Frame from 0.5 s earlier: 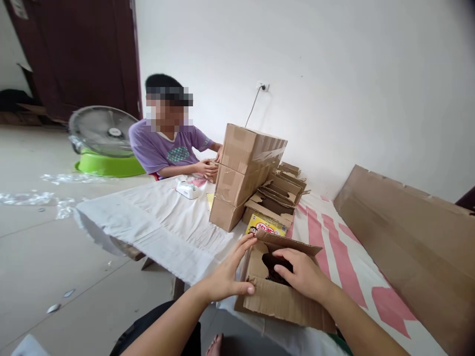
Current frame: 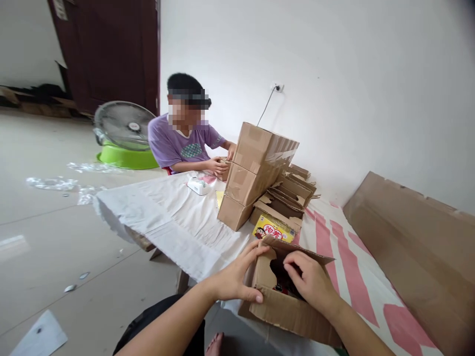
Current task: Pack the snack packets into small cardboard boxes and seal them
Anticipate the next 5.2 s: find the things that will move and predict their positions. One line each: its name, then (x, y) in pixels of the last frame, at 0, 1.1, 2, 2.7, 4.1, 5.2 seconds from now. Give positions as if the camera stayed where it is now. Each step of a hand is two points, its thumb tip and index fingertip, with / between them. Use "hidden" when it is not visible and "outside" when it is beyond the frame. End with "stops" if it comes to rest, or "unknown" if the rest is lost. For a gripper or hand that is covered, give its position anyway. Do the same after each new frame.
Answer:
open small cardboard box: (291, 294) hidden (284, 292) (284, 294) (307, 253) (307, 253)
red snack packet: (286, 288) (287, 284) (282, 283) (282, 280) (266, 314) (282, 295)
right hand: (287, 262)/(281, 265) (286, 293)/(280, 276) (290, 284)/(285, 288) (288, 286)/(283, 282) (293, 302)/(295, 297) (280, 317)/(290, 295)

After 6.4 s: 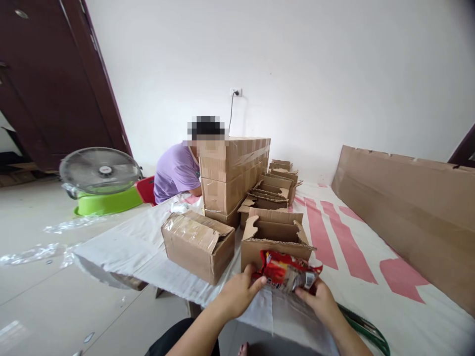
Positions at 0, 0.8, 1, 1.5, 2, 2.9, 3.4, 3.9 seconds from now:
red snack packet: (289, 273) (276, 264) (275, 265) stops
left hand: (264, 275)/(259, 275) (267, 260)/(260, 252) (266, 261)/(260, 254) (263, 278)/(257, 262) stops
right hand: (296, 285)/(297, 275) (284, 276)/(287, 263) (285, 278)/(288, 264) stops

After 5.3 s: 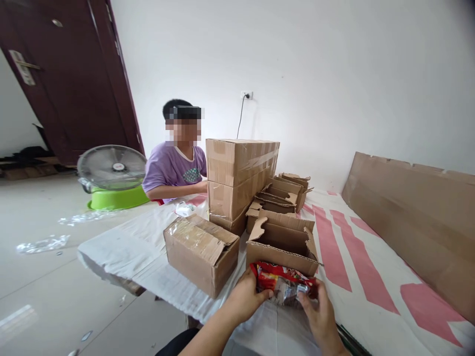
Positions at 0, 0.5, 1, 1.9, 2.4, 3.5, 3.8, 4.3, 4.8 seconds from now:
open small cardboard box: (282, 247) (282, 247) (282, 247) (284, 225) (289, 218) (283, 219) (278, 215) (278, 215) (273, 214)
red snack packet: (285, 283) (278, 279) (254, 272) (267, 243) (276, 238) (267, 244) stops
left hand: (267, 291)/(263, 272) (262, 289)/(256, 272) (252, 290)/(243, 258) (250, 305)/(262, 290) (255, 307)/(263, 298) (258, 311)/(264, 303) (260, 312)/(266, 305) (257, 314)/(262, 306) (254, 309)/(261, 303)
right hand: (300, 291)/(306, 279) (295, 284)/(307, 269) (268, 288)/(259, 268) (276, 253)/(271, 239) (285, 245)/(280, 234) (264, 220)/(273, 221) (256, 217)/(266, 218) (251, 206)/(263, 208) (246, 211)/(255, 201)

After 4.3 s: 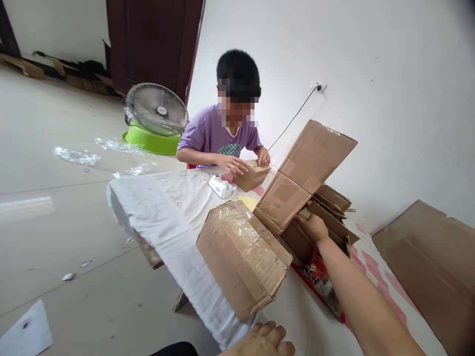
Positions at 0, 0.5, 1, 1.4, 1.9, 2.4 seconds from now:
red snack packet: (319, 278) (319, 278) (319, 278) (313, 266) (313, 261) (313, 261)
small taped cardboard box: (243, 258) (243, 258) (243, 258) (243, 258) (239, 257) (297, 317)
left hand: outside/(290, 353) outside/(290, 349) outside/(289, 351) outside/(295, 352) outside outside
right hand: (295, 215)/(304, 221) (299, 223)/(308, 214) (342, 326)/(343, 320) (315, 309)/(319, 290) (245, 285)/(272, 241) outside/(340, 334)

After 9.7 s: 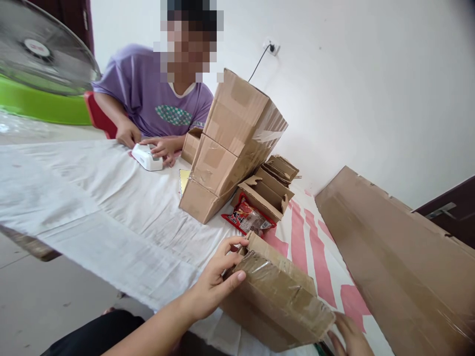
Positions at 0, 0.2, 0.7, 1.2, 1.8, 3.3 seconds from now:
small taped cardboard box: (276, 294) (275, 295) (265, 299) (265, 298) (263, 299) (277, 297)
green utility knife: (332, 344) outside stops
left hand: (244, 273)/(246, 276) (244, 277)/(249, 279) (242, 276)/(246, 282) (246, 264)/(237, 282) (249, 271)/(239, 286) (241, 281)/(252, 286)

